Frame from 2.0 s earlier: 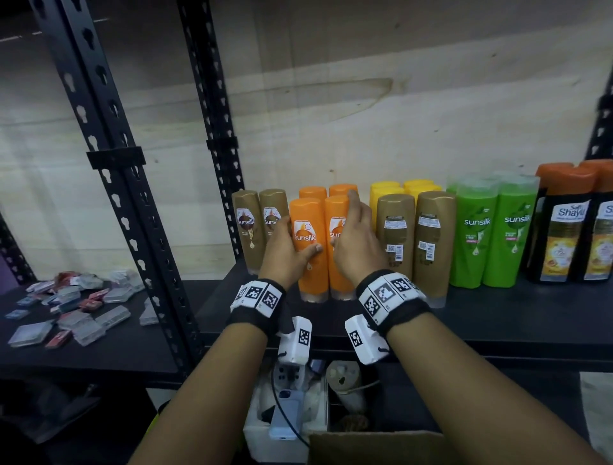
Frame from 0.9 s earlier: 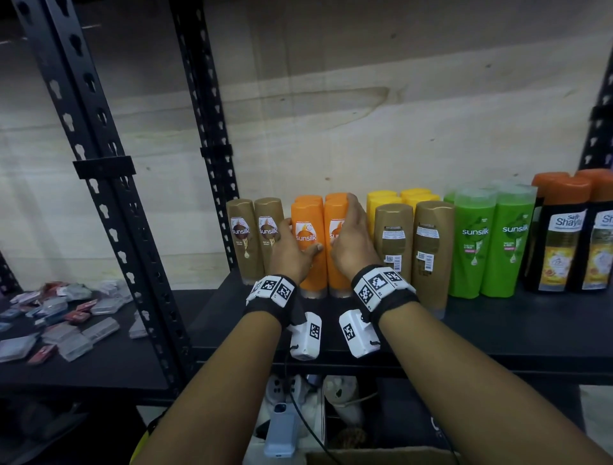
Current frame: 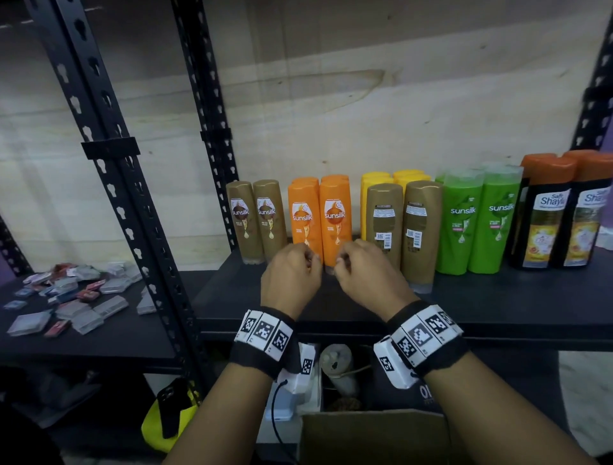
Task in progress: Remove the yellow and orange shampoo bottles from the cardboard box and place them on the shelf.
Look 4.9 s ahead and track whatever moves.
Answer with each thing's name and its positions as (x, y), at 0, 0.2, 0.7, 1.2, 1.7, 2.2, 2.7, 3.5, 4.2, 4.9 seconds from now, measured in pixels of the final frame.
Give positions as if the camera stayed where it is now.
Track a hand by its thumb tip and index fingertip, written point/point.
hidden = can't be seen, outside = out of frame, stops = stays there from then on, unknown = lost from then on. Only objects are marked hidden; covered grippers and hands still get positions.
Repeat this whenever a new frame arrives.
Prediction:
gold Sunsilk bottle: (384, 230) (384, 230) (384, 230) (382, 235) (385, 244) (385, 246) (340, 242) (214, 265) (211, 256) (214, 258)
gold Sunsilk bottle: (420, 236) (420, 236) (420, 236) (420, 236) (433, 244) (433, 245) (394, 240) (277, 258) (256, 256) (251, 254)
left hand: (316, 254)/(312, 260) (337, 263)/(331, 271) (385, 261)/(369, 237) (390, 265)/(368, 240) (395, 276)/(379, 258) (397, 251)/(389, 237) (348, 244)/(341, 232) (225, 265)/(219, 257) (226, 262)/(218, 254) (189, 262)/(218, 260)
right hand: (338, 257)/(339, 260) (373, 261)/(373, 267) (435, 265)/(443, 248) (415, 266)/(433, 245) (425, 277)/(430, 256) (427, 244)/(433, 234) (391, 236)/(394, 228) (277, 255)/(281, 237) (255, 256)/(258, 245) (243, 280)/(255, 258)

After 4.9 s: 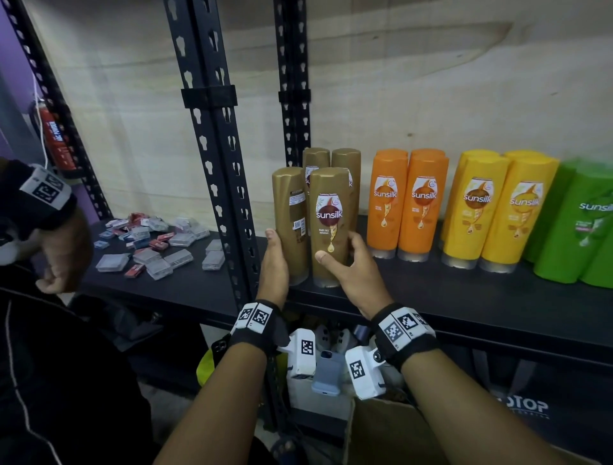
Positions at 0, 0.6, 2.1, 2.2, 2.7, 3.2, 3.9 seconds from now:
gold Sunsilk bottle: (291, 225) (291, 226) (290, 224) (290, 224) (296, 221) (307, 205) (310, 202)
gold Sunsilk bottle: (329, 226) (330, 227) (326, 228) (325, 228) (328, 223) (336, 207) (337, 204)
left hand: (269, 226)/(290, 228) (287, 229)/(284, 222) (302, 222)/(272, 183) (304, 225)/(276, 181) (311, 227)/(278, 182) (321, 210)/(294, 174) (321, 206)/(296, 175)
right hand: (318, 253)/(333, 232) (323, 246)/(330, 237) (315, 216)/(342, 158) (315, 220)/(336, 161) (327, 218)/(341, 163) (335, 203)/(346, 154) (331, 203)/(349, 153)

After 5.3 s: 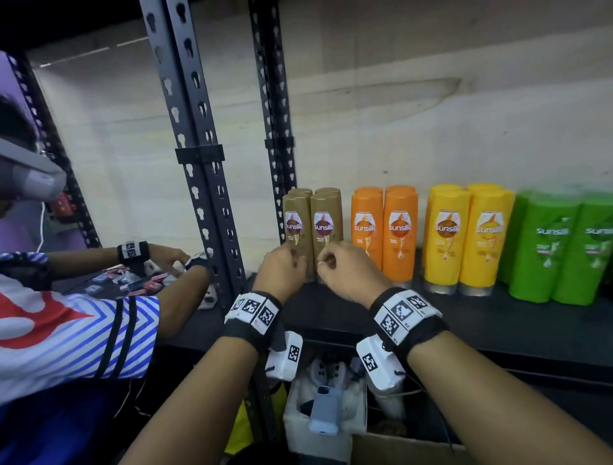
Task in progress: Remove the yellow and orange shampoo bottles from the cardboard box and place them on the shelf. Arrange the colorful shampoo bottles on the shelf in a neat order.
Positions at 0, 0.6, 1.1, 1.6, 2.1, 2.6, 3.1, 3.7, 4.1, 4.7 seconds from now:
left hand: (303, 256)/(299, 255) (353, 184)/(340, 200) (349, 68)/(342, 86) (358, 8)/(341, 31) outside outside outside outside outside outside
right hand: (321, 261)/(319, 260) (392, 195)/(381, 200) (381, 72)/(377, 82) outside outside outside outside outside outside unknown

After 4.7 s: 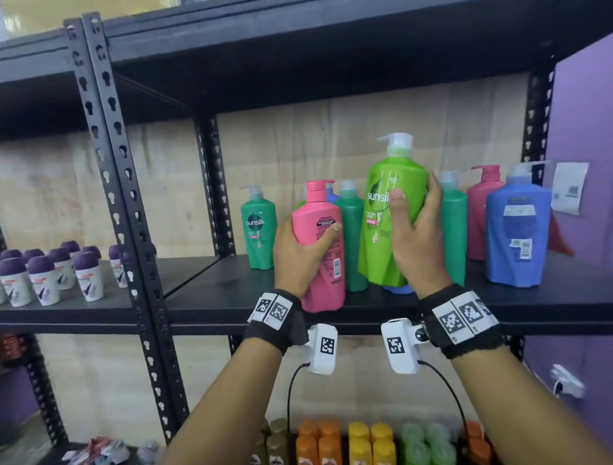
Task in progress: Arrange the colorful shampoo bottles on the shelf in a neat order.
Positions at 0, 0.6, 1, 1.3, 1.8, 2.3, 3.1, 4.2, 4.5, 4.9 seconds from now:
pink pump bottle: (319, 251) (313, 247) (310, 246) (307, 241) stops
lime green pump bottle: (392, 220) (388, 224) (393, 228) (398, 227) (418, 236) (416, 242) (367, 245) hidden hidden hidden
teal green pump bottle: (351, 240) (351, 240) (351, 240) (351, 240) (351, 240) (367, 244) (339, 258) (367, 255) (374, 254) (376, 255)
teal green pump bottle: (454, 231) (454, 231) (454, 231) (454, 231) (454, 231) (454, 231) (454, 231) (441, 236) (442, 236) (446, 239)
left hand: (337, 226)/(316, 224) (330, 225)/(310, 222) (309, 226)/(297, 225) (323, 209)/(321, 224) (366, 202)/(348, 181) (379, 208)/(367, 174) (359, 229)/(325, 200) (390, 223)/(356, 199) (399, 222)/(362, 197) (400, 222)/(363, 197)
right hand: (399, 191)/(424, 172) (390, 197)/(418, 173) (395, 202)/(426, 177) (399, 200)/(430, 177) (419, 208)/(452, 181) (416, 215)/(451, 185) (362, 231)/(375, 197) (435, 219)/(459, 187) (430, 220)/(460, 185) (435, 214)/(469, 187)

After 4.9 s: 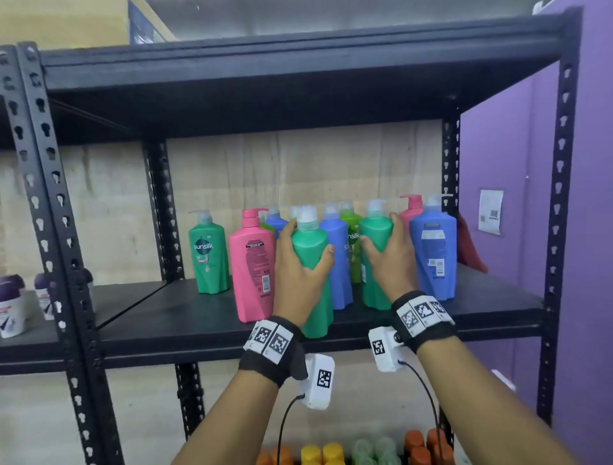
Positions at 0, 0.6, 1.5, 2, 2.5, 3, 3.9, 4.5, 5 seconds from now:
teal green pump bottle: (311, 276) (232, 284) (138, 280) (149, 279) stops
teal green pump bottle: (377, 259) (278, 278) (147, 278) (153, 277) (155, 277) (165, 276) (176, 275) stops
left hand: (329, 247)/(299, 224) (251, 247)/(218, 223) (152, 253)/(123, 232) (134, 268)/(137, 259) (157, 274)/(137, 263) (161, 277)/(137, 267) (166, 283)/(135, 266) stops
right hand: (364, 238)/(391, 214) (280, 243)/(311, 217) (168, 257)/(204, 236) (190, 257)/(202, 244) (188, 258)/(199, 252) (170, 275)/(211, 262) (184, 209)/(183, 211) (175, 208)/(186, 214) (170, 224)/(193, 204)

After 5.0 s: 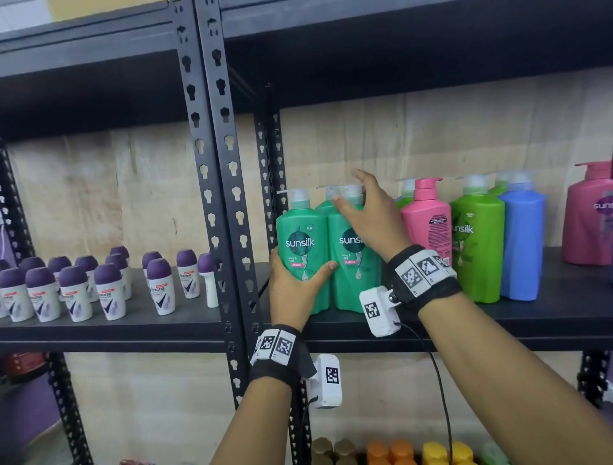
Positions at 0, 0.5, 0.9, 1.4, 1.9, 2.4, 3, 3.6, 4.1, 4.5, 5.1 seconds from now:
pink pump bottle: (428, 236) (428, 236) (428, 236) (428, 236) (428, 236) (428, 236) (428, 236) (428, 236) (428, 236) (438, 252) (430, 255)
teal green pump bottle: (303, 256) (287, 253) (285, 253) (285, 252) (287, 252) (315, 253) (336, 250) (335, 249) (342, 247) stops
teal green pump bottle: (354, 255) (343, 250) (335, 243) (335, 242) (336, 242) (343, 237) hidden hidden hidden hidden hidden
left hand: (334, 262)/(291, 245) (315, 259)/(263, 243) (313, 259)/(263, 246) (313, 259)/(263, 246) (315, 260)/(263, 246) (315, 263)/(301, 233) (339, 269)/(321, 241) (333, 274)/(331, 258) (358, 261)/(351, 276) (434, 227)/(402, 205) (446, 245)/(406, 226)
right hand: (334, 197)/(352, 174) (327, 239)/(363, 212) (317, 233)/(348, 213) (320, 233)/(348, 219) (319, 234)/(350, 217) (336, 248)/(344, 243) (345, 276)/(354, 251) (347, 274)/(357, 258) (414, 264)/(416, 270) (488, 235)/(512, 203) (453, 237)/(489, 217)

